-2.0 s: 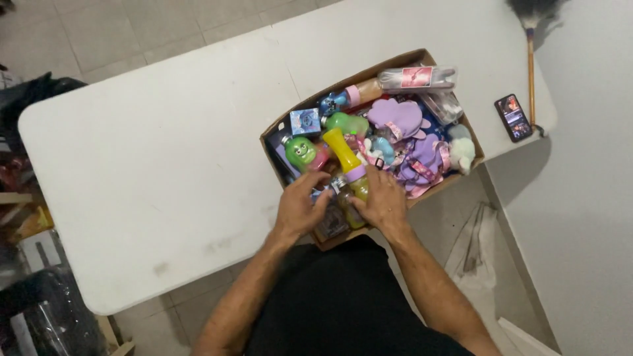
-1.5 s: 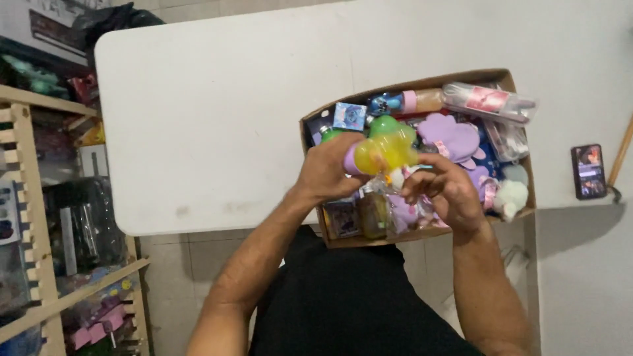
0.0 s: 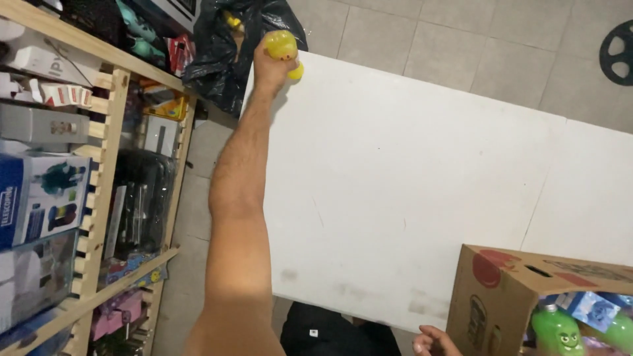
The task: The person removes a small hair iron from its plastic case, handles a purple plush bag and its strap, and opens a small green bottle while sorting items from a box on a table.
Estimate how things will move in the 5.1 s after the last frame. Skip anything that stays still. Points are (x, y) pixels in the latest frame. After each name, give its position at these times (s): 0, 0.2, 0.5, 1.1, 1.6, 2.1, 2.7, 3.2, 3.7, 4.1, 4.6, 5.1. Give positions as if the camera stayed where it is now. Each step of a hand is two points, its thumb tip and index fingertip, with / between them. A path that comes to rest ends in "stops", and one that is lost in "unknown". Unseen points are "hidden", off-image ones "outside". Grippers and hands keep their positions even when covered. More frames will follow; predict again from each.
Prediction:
clear plastic case with red label: outside outside outside outside outside outside outside outside (413, 331) (384, 330) outside outside
small pink hair iron with white cord: outside outside outside outside outside outside outside outside (408, 331) (382, 332) outside outside
left hand: (300, 61)/(282, 36) (295, 67)/(286, 41) (295, 65)/(286, 35) (399, 275)/(398, 244) outside outside outside outside/(404, 322) outside/(384, 337) (388, 337)/(385, 284) outside/(384, 353) outside
right hand: (417, 343)/(420, 326) (412, 337)/(416, 320) (418, 334)/(421, 324) outside outside outside outside outside outside/(440, 314) outside/(405, 327) outside outside

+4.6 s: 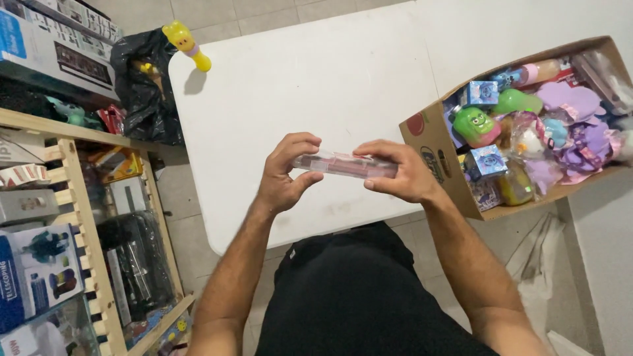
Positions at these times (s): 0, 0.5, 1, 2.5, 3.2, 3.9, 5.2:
clear plastic case with red label: (346, 166) (354, 165) (361, 166) (350, 161) (351, 159) (347, 170) (324, 169)
small pink hair iron with white cord: (346, 167) (352, 167) (358, 169) (349, 184) (346, 178) (339, 183) (343, 174)
left hand: (324, 173)/(317, 146) (326, 168)/(313, 161) (332, 174)/(316, 171) (343, 199)/(331, 166) (344, 196)/(327, 157) (336, 205)/(326, 161) (318, 182)/(315, 162)
right hand: (362, 185)/(357, 153) (366, 174)/(373, 161) (376, 169)/(383, 163) (397, 134)/(397, 125) (370, 188)/(369, 179) (363, 191)/(370, 169) (365, 182)/(359, 179)

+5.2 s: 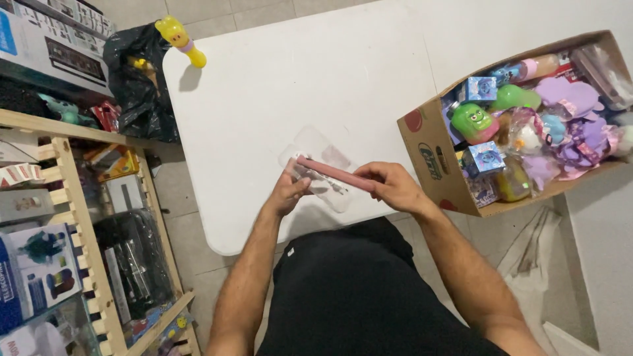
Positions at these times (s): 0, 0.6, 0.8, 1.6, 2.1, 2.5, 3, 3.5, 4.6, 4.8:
clear plastic case with red label: (318, 170) (305, 192) (294, 195) stops
small pink hair iron with white cord: (338, 174) (348, 165) (347, 166) (367, 173) (385, 184) (393, 185) (395, 186) (391, 179) (333, 148) (334, 148)
left hand: (314, 181)/(311, 161) (299, 189)/(288, 179) (332, 186)/(330, 167) (345, 181)/(363, 194) (357, 190)/(362, 210) (363, 193)/(368, 212) (363, 196)/(371, 216) (367, 197)/(379, 219) (344, 184)/(355, 161) (342, 183)/(354, 162)
right hand: (361, 181)/(355, 178) (378, 161)/(367, 165) (377, 152)/(368, 162) (361, 193)/(362, 179) (374, 191)/(360, 178) (376, 196)/(370, 181) (374, 201)/(367, 180) (375, 194)/(381, 144) (356, 208)/(348, 207) (356, 210)/(340, 200)

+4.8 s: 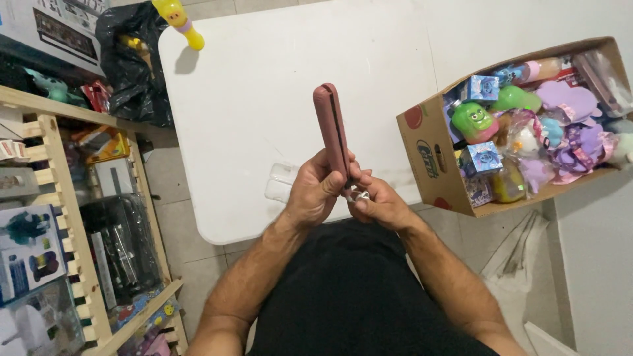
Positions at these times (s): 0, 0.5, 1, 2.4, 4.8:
small pink hair iron with white cord: (334, 138) (318, 133) (314, 140) (382, 159) (495, 109)
left hand: (342, 174)/(354, 154) (324, 167)/(340, 152) (328, 178)/(339, 156) (374, 186)/(369, 169) (516, 88)/(476, 133)
right hand: (354, 203)/(338, 192) (350, 209)/(337, 182) (359, 184)/(350, 174) (386, 177)/(392, 191) outside

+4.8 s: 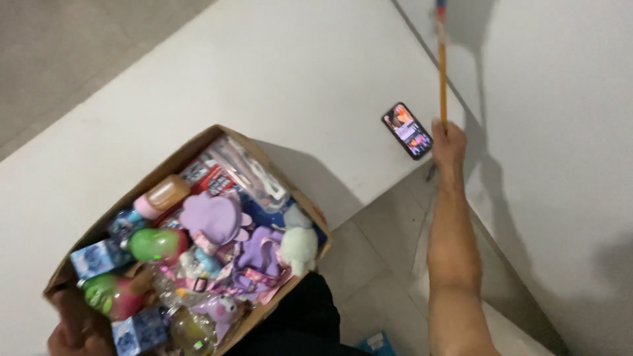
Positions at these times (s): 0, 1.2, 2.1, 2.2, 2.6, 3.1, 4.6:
small pink hair iron with white cord: (71, 311) outside outside outside outside outside outside
feather duster with wooden handle: (442, 40) outside (37, 309) (70, 290) outside stops
left hand: (65, 290)/(97, 323) outside outside outside outside outside outside
right hand: (437, 120)/(438, 138) outside (109, 341)/(110, 320) (127, 319)/(125, 300) outside outside outside

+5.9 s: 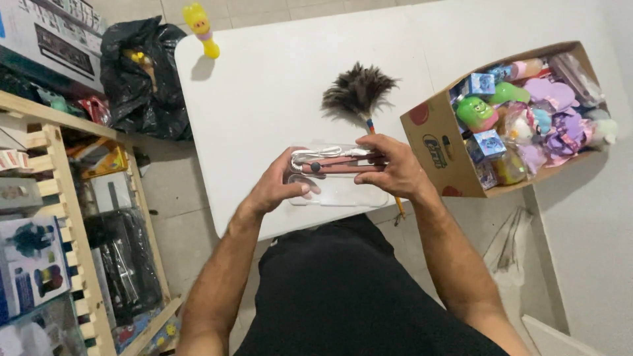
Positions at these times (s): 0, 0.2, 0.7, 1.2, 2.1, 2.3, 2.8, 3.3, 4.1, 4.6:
clear plastic case with red label: (338, 178) (336, 178) (333, 179) (338, 173) (338, 171) (339, 174) (335, 164) (334, 166) (333, 162) (341, 160)
left hand: (309, 190)/(314, 156) (310, 172)/(311, 154) (298, 169)/(300, 156) (306, 165)/(308, 149) (312, 177)/(313, 146) (309, 171)/(314, 142) (307, 168)/(311, 142) (299, 161)/(311, 142) (304, 169)/(309, 147) (308, 169)/(315, 147)
right hand: (355, 181)/(356, 140) (360, 172)/(355, 144) (369, 224)/(367, 144) (368, 176)/(370, 151) (364, 176)/(370, 167) (363, 169)/(369, 164) (351, 166)/(347, 159) (352, 170)/(347, 162) (344, 183)/(349, 156) (364, 168)/(378, 130)

